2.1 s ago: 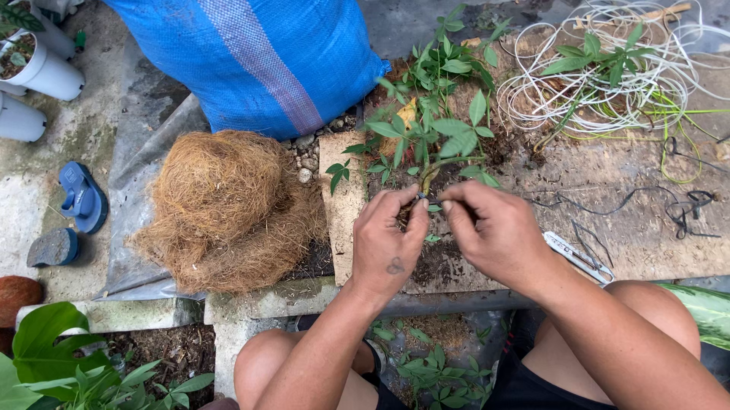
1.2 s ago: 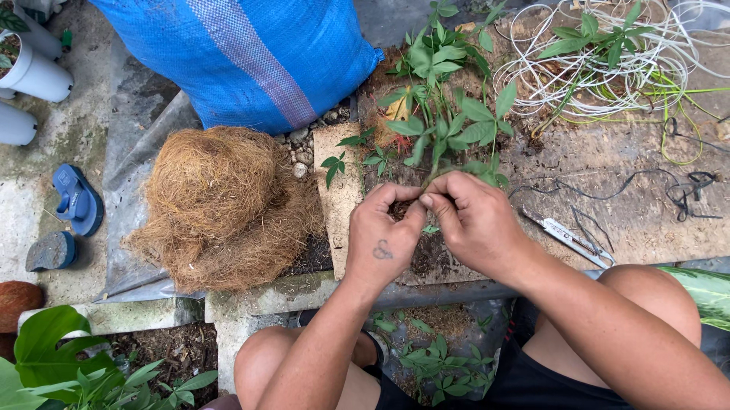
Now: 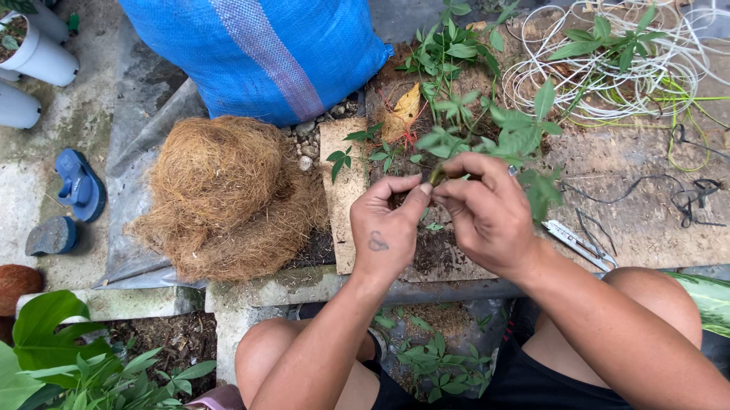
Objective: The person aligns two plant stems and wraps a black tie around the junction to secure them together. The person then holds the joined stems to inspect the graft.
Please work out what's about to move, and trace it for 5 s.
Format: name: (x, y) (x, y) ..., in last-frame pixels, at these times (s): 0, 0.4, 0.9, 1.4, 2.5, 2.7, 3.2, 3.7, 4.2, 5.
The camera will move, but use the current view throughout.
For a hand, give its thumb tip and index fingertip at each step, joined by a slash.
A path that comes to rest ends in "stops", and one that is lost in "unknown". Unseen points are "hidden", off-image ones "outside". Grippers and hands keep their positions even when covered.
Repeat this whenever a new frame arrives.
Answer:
bunch of leafy green plant stems: (456, 159) (419, 165) (417, 165) (391, 153) (414, 135) (415, 141) (410, 157) (419, 151) (418, 158) (419, 169)
left hand: (427, 186)/(426, 177) (427, 197)/(428, 184) (428, 197)/(428, 183) (425, 201)/(425, 185) (427, 187)/(425, 172) (427, 189)/(425, 173) (429, 195)/(424, 181) (428, 196)/(423, 180) (427, 194)/(421, 182) (425, 201)/(414, 178)
right hand: (444, 193)/(444, 189) (456, 201)/(440, 194) (453, 199)/(439, 192) (449, 199)/(441, 195) (440, 174)/(439, 171) (440, 183)/(439, 181) (443, 179)/(440, 182) (441, 182)/(439, 187) (436, 184)/(431, 187) (434, 183)/(430, 191)

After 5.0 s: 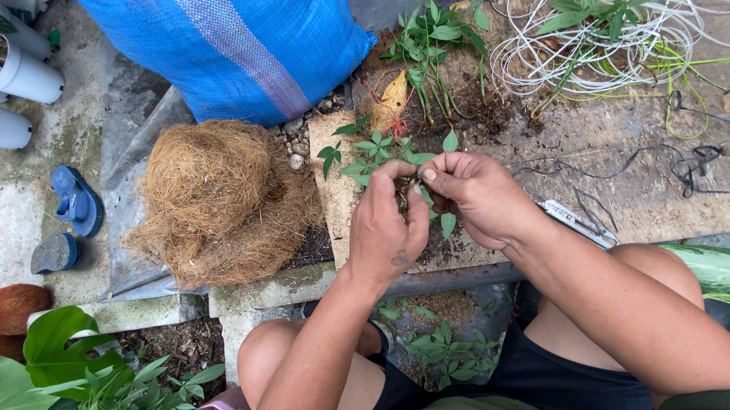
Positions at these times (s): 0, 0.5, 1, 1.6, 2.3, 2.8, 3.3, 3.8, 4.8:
bunch of leafy green plant stems: (408, 159) (408, 155) (421, 156) (430, 217) (483, 176) (479, 155) (448, 137) (442, 123) (418, 159)
short black tie: (416, 178) (411, 171) (409, 173) (414, 180) (401, 175) (403, 174) (402, 173) (408, 167) (423, 190)
left hand: (416, 192)/(402, 169) (416, 186)/(408, 174) (405, 179)/(399, 174) (414, 191)/(406, 178) (400, 178)/(393, 174) (396, 178)/(390, 177) (385, 178)/(385, 177) (391, 173)/(390, 173) (405, 181)/(415, 178)
right hand: (425, 172)/(422, 181) (423, 173)/(420, 180) (415, 169)/(412, 177) (418, 171)/(416, 182) (413, 176)/(415, 179) (414, 174)/(419, 176) (418, 176)/(420, 170) (421, 165)/(426, 160) (437, 183)/(440, 186)

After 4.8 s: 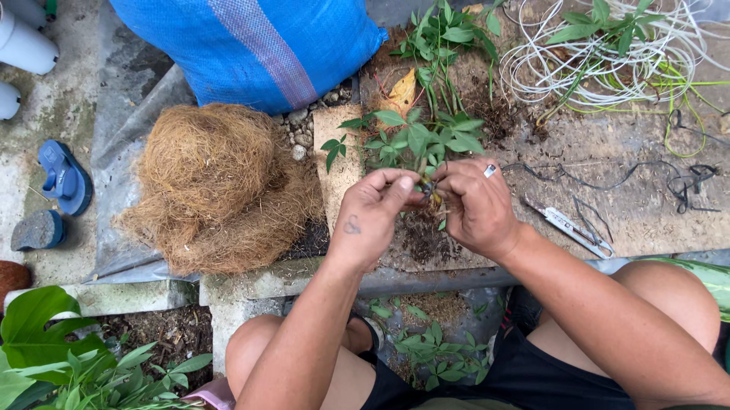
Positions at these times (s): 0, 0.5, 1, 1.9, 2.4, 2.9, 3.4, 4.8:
bunch of leafy green plant stems: (425, 157) (431, 187) (441, 127) (413, 140) (429, 151) (431, 161) (426, 158) (442, 161)
left hand: (411, 179)/(421, 176) (422, 203)/(429, 193) (422, 191)/(419, 186) (426, 184)/(418, 185) (424, 187)/(419, 186) (435, 197)/(438, 186) (435, 196)/(435, 190) (423, 202)/(420, 195)
right hand: (443, 182)/(446, 186) (444, 189)/(450, 186) (448, 177)/(451, 166) (445, 182)/(444, 180) (440, 193)/(446, 188) (450, 196)/(455, 188) (451, 202)/(459, 196) (438, 197)/(442, 191)

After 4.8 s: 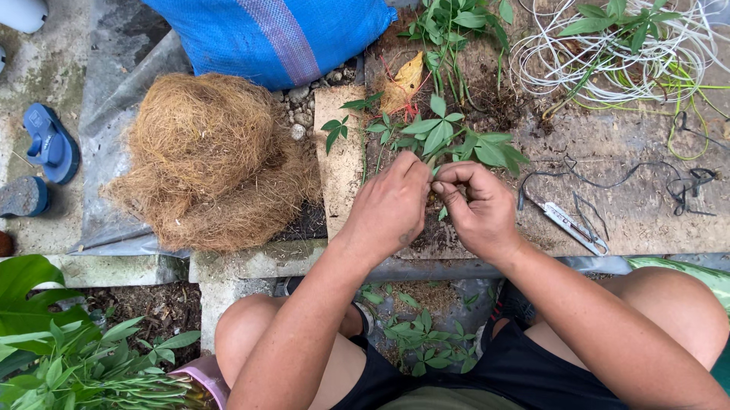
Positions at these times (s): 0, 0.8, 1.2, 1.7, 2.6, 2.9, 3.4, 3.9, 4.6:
bunch of leafy green plant stems: (445, 148) (453, 153) (460, 131) (468, 128) (444, 164) (442, 164) (442, 166) (447, 157) (446, 158)
short black tie: hidden hidden (448, 176) (448, 174) (443, 191) hidden hidden hidden hidden
left hand: (423, 189)/(421, 181) (438, 194)/(436, 187) (440, 186)/(432, 179) (443, 183)/(436, 175) (431, 198)/(428, 187) (431, 195)/(423, 186) (424, 204)/(423, 191) (433, 191)/(424, 182) (430, 194)/(426, 187)
right hand: (438, 185)/(443, 179) (454, 185)/(458, 185) (459, 182)/(463, 177) (460, 181)/(464, 175) (454, 213)/(445, 197) (451, 199)/(442, 194) (445, 207)/(441, 199) (446, 182)/(460, 172) (444, 185)/(453, 181)

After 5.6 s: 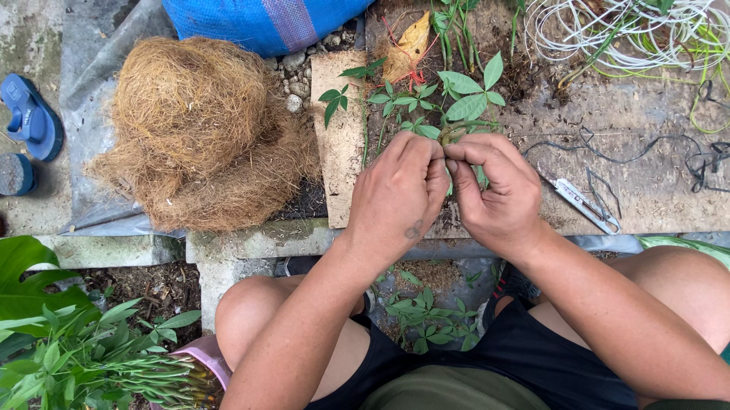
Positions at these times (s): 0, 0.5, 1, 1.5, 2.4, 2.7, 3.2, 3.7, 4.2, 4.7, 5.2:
bunch of leafy green plant stems: (454, 125) (450, 119) (447, 126) (443, 126) (440, 129) (442, 130) (445, 131) (446, 134) (455, 139) stops
left hand: (442, 168)/(433, 159) (444, 162)/(433, 157) (433, 165)/(428, 152) (436, 166)/(431, 158) (438, 172)/(431, 164) (434, 169)/(425, 162) (432, 169)/(424, 160) (427, 171)/(418, 165) (425, 166)/(420, 157) stops
right hand: (452, 159)/(453, 148) (456, 155)/(455, 149) (442, 162)/(439, 159) (444, 161)/(439, 160) (441, 160)/(435, 161) (437, 160)/(433, 163) (438, 160)/(436, 161) (446, 157)/(445, 157) (445, 163)/(440, 150) (449, 165)/(450, 156) (453, 167)/(456, 156)

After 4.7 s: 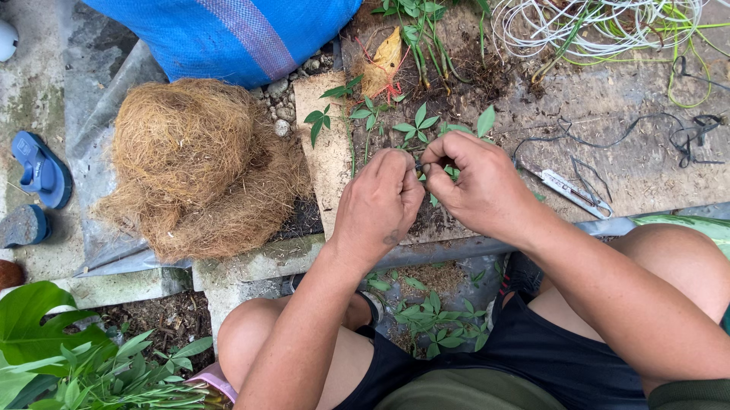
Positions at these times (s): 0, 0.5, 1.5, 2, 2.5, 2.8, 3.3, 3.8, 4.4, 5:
bunch of leafy green plant stems: (433, 146) (433, 142) (448, 122) (456, 105) (466, 83) (453, 82) (437, 88) (437, 86) (442, 75) (457, 52)
short black tie: (419, 169) (420, 167) (406, 148) (430, 158) (425, 153) (423, 151) (424, 157) (425, 155) hidden hidden
left hand: (412, 176)/(406, 166) (410, 175)/(404, 163) (390, 158)/(383, 152) (420, 172)/(414, 166) (429, 167)/(418, 163) (427, 166)/(417, 164) (426, 167)/(415, 171) (424, 169)/(417, 167) (422, 149)/(424, 122) (430, 166)/(425, 133)
right hand: (432, 170)/(432, 161) (436, 172)/(437, 160) (445, 159)/(443, 155) (449, 153)/(441, 152) (436, 150)/(433, 139) (437, 156)/(439, 147) (433, 153)/(438, 154) (436, 150)/(440, 144) (451, 130)/(444, 115) (437, 146)/(431, 127)

